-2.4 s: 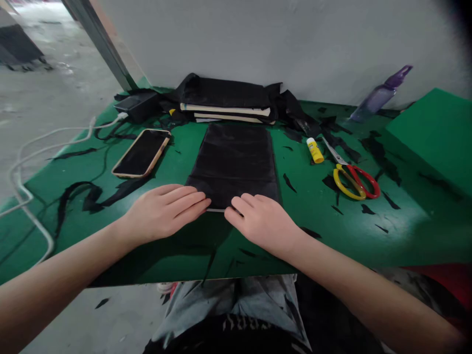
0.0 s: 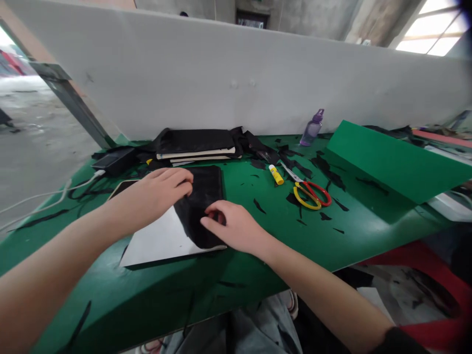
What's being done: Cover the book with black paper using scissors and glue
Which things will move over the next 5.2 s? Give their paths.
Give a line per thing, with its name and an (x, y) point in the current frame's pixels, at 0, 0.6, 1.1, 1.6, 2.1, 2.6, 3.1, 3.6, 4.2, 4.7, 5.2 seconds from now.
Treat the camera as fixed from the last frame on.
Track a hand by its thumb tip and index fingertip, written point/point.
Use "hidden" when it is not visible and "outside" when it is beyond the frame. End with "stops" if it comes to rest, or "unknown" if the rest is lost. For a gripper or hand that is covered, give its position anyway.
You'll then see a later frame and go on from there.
yellow glue stick: (276, 174) (276, 174) (275, 174) (261, 158) (208, 186) (204, 188) (205, 209) (209, 211) (212, 205) (225, 190) (218, 192)
left hand: (171, 192)/(185, 198) (201, 199)/(205, 203) (197, 195)/(200, 195) (189, 202)/(197, 201) (189, 204)/(190, 205) (186, 205)/(187, 209) (186, 205)/(188, 207) (188, 206)/(189, 208) (195, 213)/(198, 212) (199, 215)/(207, 209) (196, 213)/(206, 210)
right hand: (203, 221)/(206, 216) (300, 180)/(299, 177) (277, 179)/(282, 176) (257, 159)/(260, 155) (197, 186)/(199, 182) (195, 189)/(197, 186) (194, 221)/(211, 213) (205, 219)/(214, 217) (208, 215)/(217, 214) (211, 182)/(210, 190) (205, 185)/(211, 195)

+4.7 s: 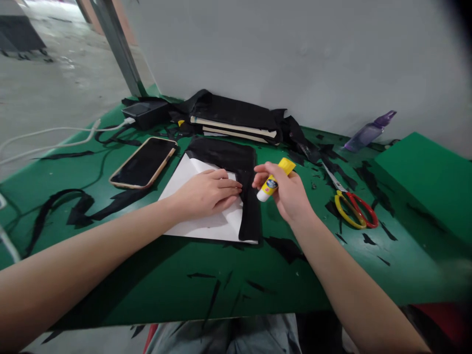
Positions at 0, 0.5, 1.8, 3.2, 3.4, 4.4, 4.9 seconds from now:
yellow glue stick: (275, 179) (266, 178) (251, 186) (256, 185) (257, 183) (251, 195) (251, 184)
left hand: (236, 199)/(244, 194) (233, 195)/(243, 194) (230, 195)/(238, 198) (229, 194)/(240, 194) (229, 194)/(241, 184) (229, 195)/(240, 185) (229, 194)/(237, 189)
right hand: (266, 165)/(257, 174) (260, 166)/(257, 180) (236, 185)/(253, 196) (243, 181)/(250, 193) (244, 178)/(248, 189) (241, 186)/(250, 199) (237, 183)/(249, 195)

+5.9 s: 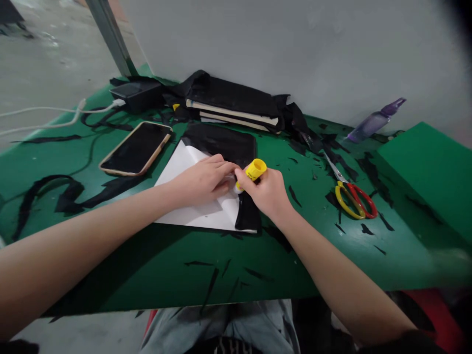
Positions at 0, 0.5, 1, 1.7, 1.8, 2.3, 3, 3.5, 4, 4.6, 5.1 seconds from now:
yellow glue stick: (251, 174) (294, 146) (279, 150) stops
left hand: (228, 183)/(238, 175) (227, 181)/(238, 175) (217, 168)/(218, 176) (216, 181)/(210, 187) (213, 183)/(209, 185) (177, 178)/(174, 168) (148, 209)/(164, 205) (146, 214)/(157, 213) (156, 221)/(167, 212) (179, 222)/(188, 216) (163, 226)/(175, 222)
right hand: (236, 174)/(248, 188) (286, 148)/(288, 130) (281, 159)/(273, 148) (295, 153)/(290, 150) (262, 172)/(260, 171) (226, 218)/(226, 218) (203, 235)/(210, 219) (205, 228)/(205, 227) (205, 225)/(207, 233) (209, 226)/(208, 217) (213, 234)/(210, 231)

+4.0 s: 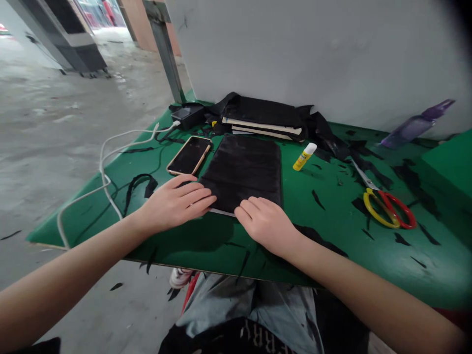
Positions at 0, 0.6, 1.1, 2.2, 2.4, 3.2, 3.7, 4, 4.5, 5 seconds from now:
left hand: (208, 207)/(215, 201) (224, 208)/(230, 205) (214, 210)/(220, 208) (199, 208)/(208, 209) (195, 208)/(205, 206) (189, 212)/(207, 207) (223, 252)/(230, 211) (221, 253)/(229, 210) (214, 234)/(222, 204) (195, 186)/(194, 177)
right hand: (243, 212)/(243, 219) (246, 213)/(245, 206) (248, 220)/(245, 218) (246, 226)/(240, 221) (251, 225)/(240, 214) (261, 235)/(245, 218) (258, 236)/(245, 216) (235, 259)/(227, 212) (242, 255)/(233, 204) (288, 186)/(286, 176)

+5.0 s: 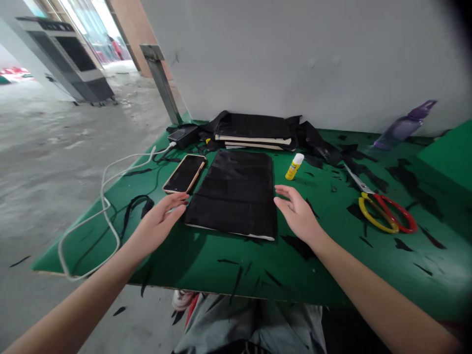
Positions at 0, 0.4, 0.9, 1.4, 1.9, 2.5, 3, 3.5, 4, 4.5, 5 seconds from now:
left hand: (185, 206)/(187, 196) (198, 209)/(194, 200) (213, 232)/(220, 212) (207, 233)/(222, 230) (210, 227)/(226, 222) (216, 228)/(223, 226) (216, 228)/(224, 225) (215, 229)/(225, 224) (215, 235)/(218, 235) (245, 228)/(249, 224) (241, 231)/(247, 228)
right hand: (276, 199)/(275, 188) (276, 203)/(275, 193) (272, 214)/(269, 207) (262, 234)/(259, 232) (262, 232)/(260, 231) (262, 230)/(259, 229) (262, 228)/(263, 231) (260, 230)/(262, 232) (261, 229)/(264, 237) (259, 227)/(261, 230) (261, 231)/(257, 232)

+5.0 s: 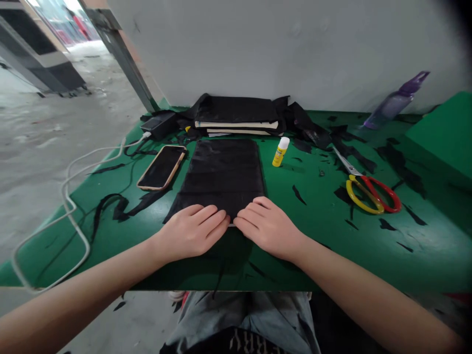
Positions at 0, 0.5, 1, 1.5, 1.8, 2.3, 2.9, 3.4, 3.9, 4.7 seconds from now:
book with black paper cover: (223, 179) (223, 181) (223, 181) (220, 185) (220, 185) (220, 185) (220, 185) (220, 185) (220, 185) (226, 190)
left hand: (220, 226)/(227, 221) (176, 227)/(193, 215) (169, 229)/(191, 217) (173, 248)/(185, 220) (173, 248)/(184, 219) (172, 250)/(183, 219) (172, 250)/(183, 217) (174, 248)/(184, 218) (177, 246)/(186, 219) (178, 238)/(201, 225)
right hand: (242, 223)/(238, 225) (244, 228)/(234, 224) (244, 234)/(232, 227) (232, 244)/(226, 227) (195, 234)/(185, 204) (188, 178)/(180, 165) (185, 156)/(184, 145) (199, 145)/(210, 141) (201, 141)/(210, 132) (245, 242)/(243, 231)

